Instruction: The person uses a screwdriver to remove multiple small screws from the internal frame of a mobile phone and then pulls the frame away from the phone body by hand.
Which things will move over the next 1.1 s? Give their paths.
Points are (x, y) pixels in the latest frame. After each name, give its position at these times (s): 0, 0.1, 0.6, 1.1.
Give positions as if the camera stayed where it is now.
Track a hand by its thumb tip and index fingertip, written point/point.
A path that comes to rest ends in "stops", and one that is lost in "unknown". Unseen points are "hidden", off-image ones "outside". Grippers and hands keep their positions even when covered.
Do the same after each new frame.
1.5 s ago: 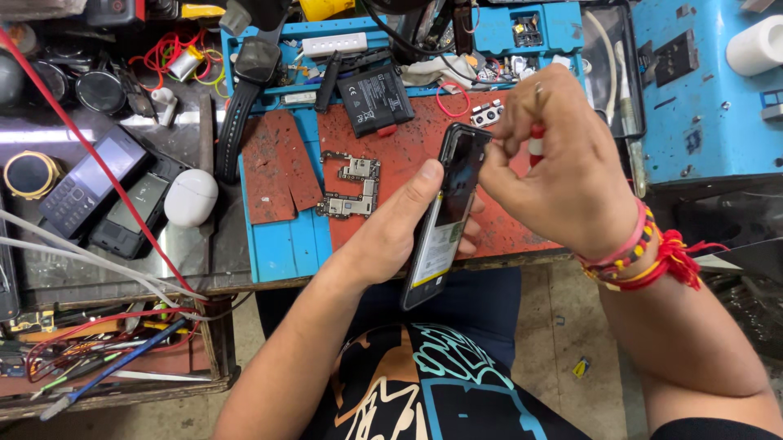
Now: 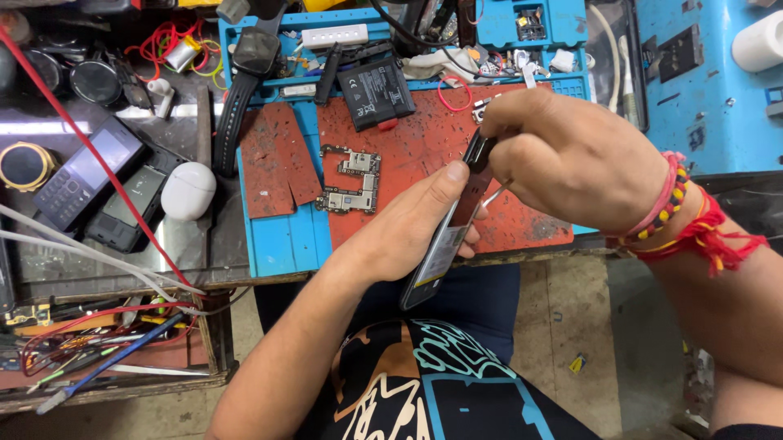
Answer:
black smartphone with exposed battery: (448, 222) (452, 214) (433, 200) (429, 195)
small red-handled screwdriver: (498, 192) (509, 172) (508, 118) (560, 90)
left hand: (450, 165)/(482, 203) (442, 158)/(479, 205) (388, 143)/(465, 166) (376, 139)/(462, 152)
right hand: (505, 167)/(508, 160) (508, 141)/(523, 140) (501, 146)/(510, 121) (555, 109)/(560, 88)

